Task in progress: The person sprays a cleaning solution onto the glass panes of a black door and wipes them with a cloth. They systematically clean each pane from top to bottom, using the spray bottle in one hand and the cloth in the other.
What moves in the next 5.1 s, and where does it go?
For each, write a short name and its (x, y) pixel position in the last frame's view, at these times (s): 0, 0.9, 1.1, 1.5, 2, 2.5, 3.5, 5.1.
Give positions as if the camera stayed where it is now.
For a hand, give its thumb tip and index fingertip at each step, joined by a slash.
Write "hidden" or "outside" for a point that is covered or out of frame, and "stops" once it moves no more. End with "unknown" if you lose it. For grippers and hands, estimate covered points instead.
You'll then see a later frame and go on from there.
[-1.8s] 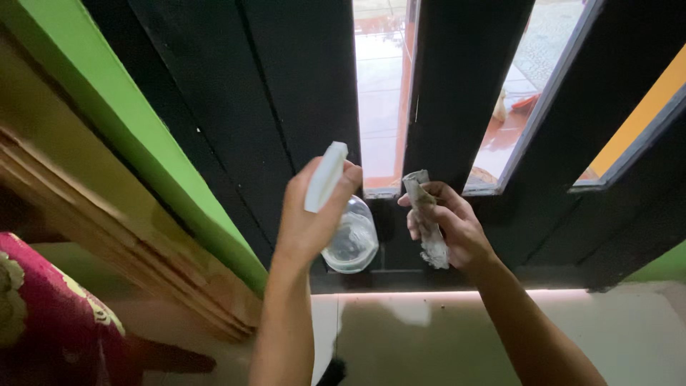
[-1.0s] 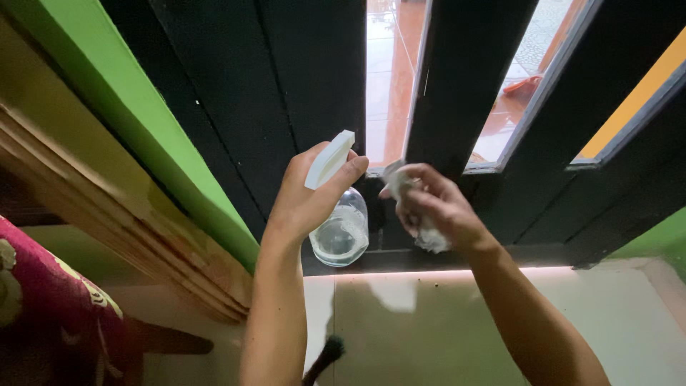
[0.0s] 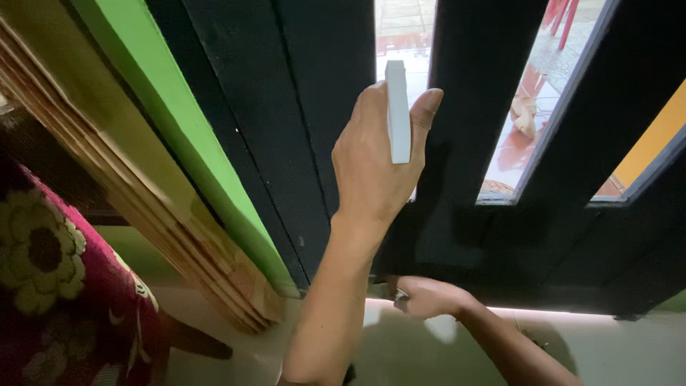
clear spray bottle with white trigger: (397, 134) (399, 210) (384, 224) (392, 231) (399, 228) (385, 223) (393, 223) (407, 221)
gray cleaning cloth: (401, 298) (409, 296) (422, 260) (459, 205) (450, 174) (461, 192) (503, 49) hidden
left hand: (442, 98)/(407, 102) (431, 163)/(418, 171) (427, 198)/(421, 185) (438, 221)/(441, 202) (420, 181)/(427, 176) (414, 191)/(420, 159) (413, 186)/(419, 151) (431, 184)/(435, 148)
right hand: (404, 310)/(378, 285) (421, 313)/(404, 296) (433, 273)/(422, 260) (454, 207)/(451, 188) (484, 177)/(478, 166) (485, 176)/(480, 168) (527, 35)/(520, 23) unknown

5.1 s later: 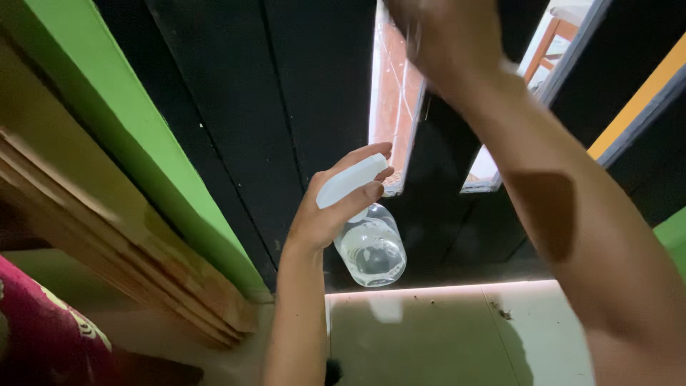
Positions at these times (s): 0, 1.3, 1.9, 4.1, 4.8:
clear spray bottle with white trigger: (364, 227) (336, 215) (336, 215) (345, 220) (350, 212)
gray cleaning cloth: hidden hidden hidden (419, 40) (399, 54)
left hand: (383, 188)/(384, 149) (354, 174)/(355, 148) (353, 178)/(355, 152) (368, 182)/(368, 170) (367, 169)/(368, 165)

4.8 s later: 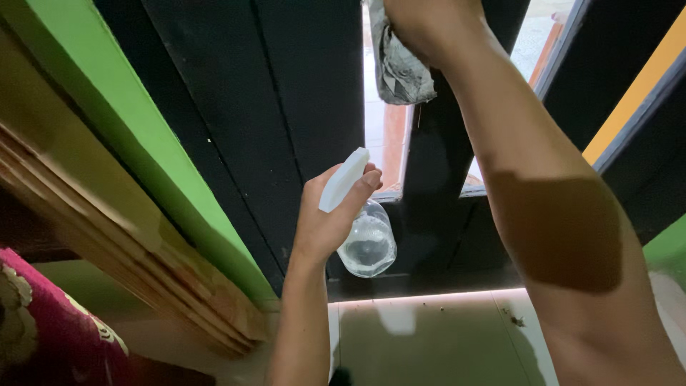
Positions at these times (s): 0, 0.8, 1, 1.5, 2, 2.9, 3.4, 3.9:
clear spray bottle with white trigger: (360, 219) (361, 221) (363, 220) (364, 225) (350, 124) (326, 174) (338, 206) (332, 198)
gray cleaning cloth: (400, 61) (395, 50) (397, 50) (396, 72) (447, 214) (375, 123) (360, 56) (365, 39)
left hand: (374, 176)/(376, 171) (377, 179)/(378, 177) (378, 177)/(379, 177) (378, 179)/(379, 183) (378, 85)/(360, 91) (327, 116)/(324, 126) (334, 156)/(332, 164) (328, 151)/(329, 160)
right hand: outside/(404, 12) outside/(400, 20) outside/(401, 23) (405, 9)/(407, 40) (423, 153)/(425, 143) (357, 36)/(369, 79) outside outside

